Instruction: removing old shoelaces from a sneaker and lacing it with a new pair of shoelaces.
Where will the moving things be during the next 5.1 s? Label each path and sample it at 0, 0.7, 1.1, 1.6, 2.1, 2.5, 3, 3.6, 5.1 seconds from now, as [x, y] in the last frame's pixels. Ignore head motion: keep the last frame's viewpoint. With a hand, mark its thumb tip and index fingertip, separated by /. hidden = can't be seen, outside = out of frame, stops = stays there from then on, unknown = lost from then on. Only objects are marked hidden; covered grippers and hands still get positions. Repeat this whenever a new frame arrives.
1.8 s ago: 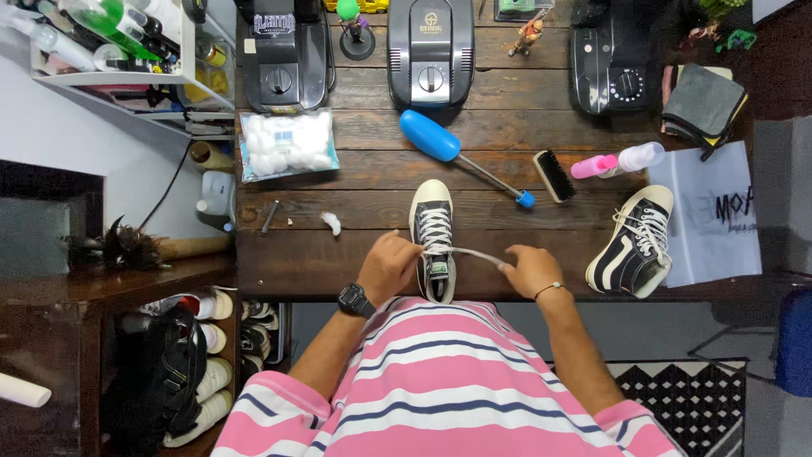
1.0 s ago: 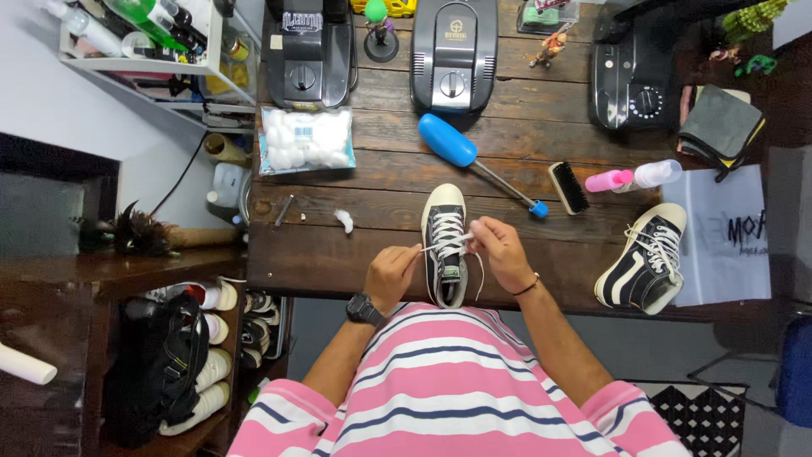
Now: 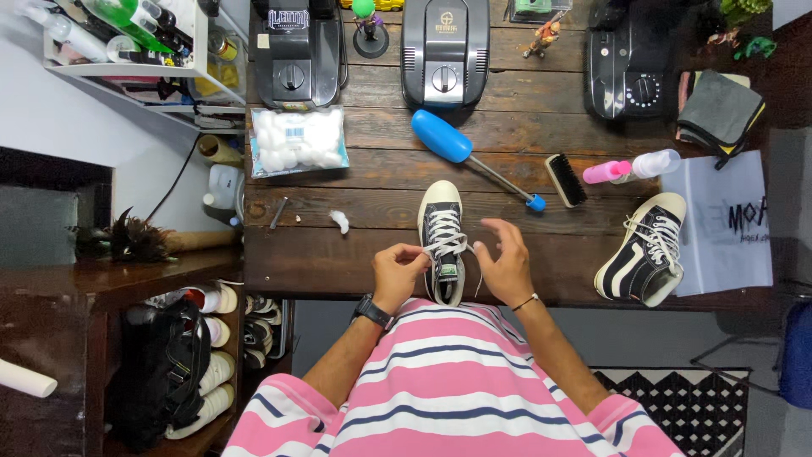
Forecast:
left hand: [429, 256]/[424, 250] [433, 261]/[430, 257] [440, 252]/[442, 248] [439, 250]/[450, 236] [436, 237]/[445, 222] [425, 252]/[429, 243] [451, 269]/[449, 247] [391, 233]/[390, 246] [474, 242]/[472, 251]
right hand: [478, 244]/[481, 224] [440, 267]/[442, 265] [467, 250]/[467, 249] [480, 252]/[480, 253] [481, 250]/[481, 252] [516, 224]/[513, 226] [508, 235]/[506, 237] [463, 252]/[455, 240] [496, 258]/[498, 252]

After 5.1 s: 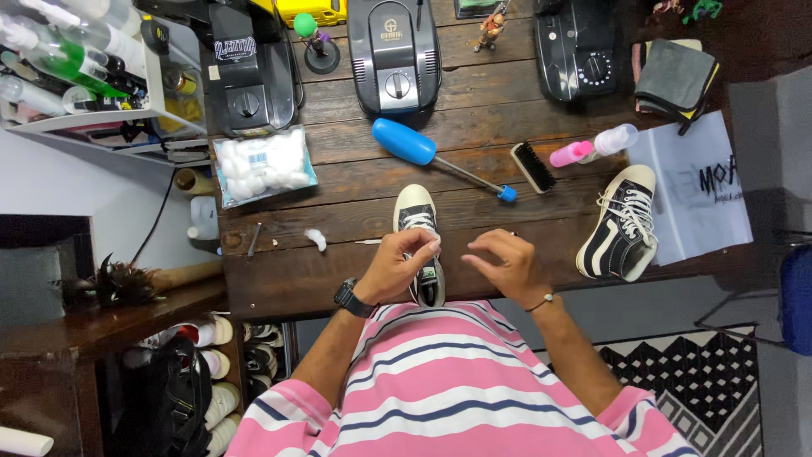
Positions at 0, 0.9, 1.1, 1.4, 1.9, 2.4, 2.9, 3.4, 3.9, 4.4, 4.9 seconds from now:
white shoelace: [422, 232] [425, 234] [422, 237] [424, 237] [424, 235] [423, 239] [414, 242] [408, 237] [409, 245] [415, 246] [417, 239]
left hand: [440, 242]/[440, 251] [440, 250]/[437, 254] [409, 242]/[404, 226] [427, 268]/[424, 263] [435, 267]/[430, 263] [421, 263]/[420, 264] [406, 255]/[409, 255] [414, 258]/[415, 241] [402, 269]/[405, 265] [414, 268]/[410, 259] [418, 272]/[416, 260]
right hand: [467, 254]/[468, 248] [448, 240]/[445, 239] [456, 245]/[454, 239] [457, 250]/[456, 244] [445, 256]/[445, 251] [443, 251]/[444, 246] [432, 249]/[427, 264] [417, 243]/[424, 258] [419, 251]/[423, 261] [427, 278]/[426, 271] [423, 276]/[428, 272]

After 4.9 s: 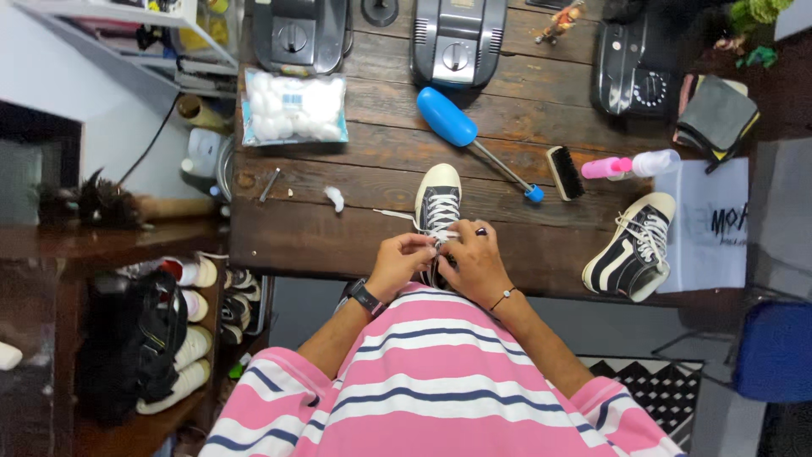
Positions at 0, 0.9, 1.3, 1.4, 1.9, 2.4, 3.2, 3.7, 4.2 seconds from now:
white shoelace: [440, 221] [432, 219] [435, 227] [443, 219] [475, 228] [468, 232] [469, 234] [460, 220] [462, 222]
left hand: [434, 254]/[433, 242] [425, 248]/[429, 243] [416, 234]/[405, 225] [446, 248]/[441, 231] [477, 234]/[496, 216] [466, 250]/[476, 243] [464, 256]/[469, 247] [455, 259]/[450, 257] [468, 232]/[466, 239]
right hand: [441, 259]/[447, 256] [441, 238]/[431, 241] [449, 243]/[456, 231] [454, 238]/[463, 227] [483, 243]/[481, 240] [481, 245]/[481, 241] [479, 245]/[480, 241] [471, 246]/[472, 245] [468, 251]/[467, 243]

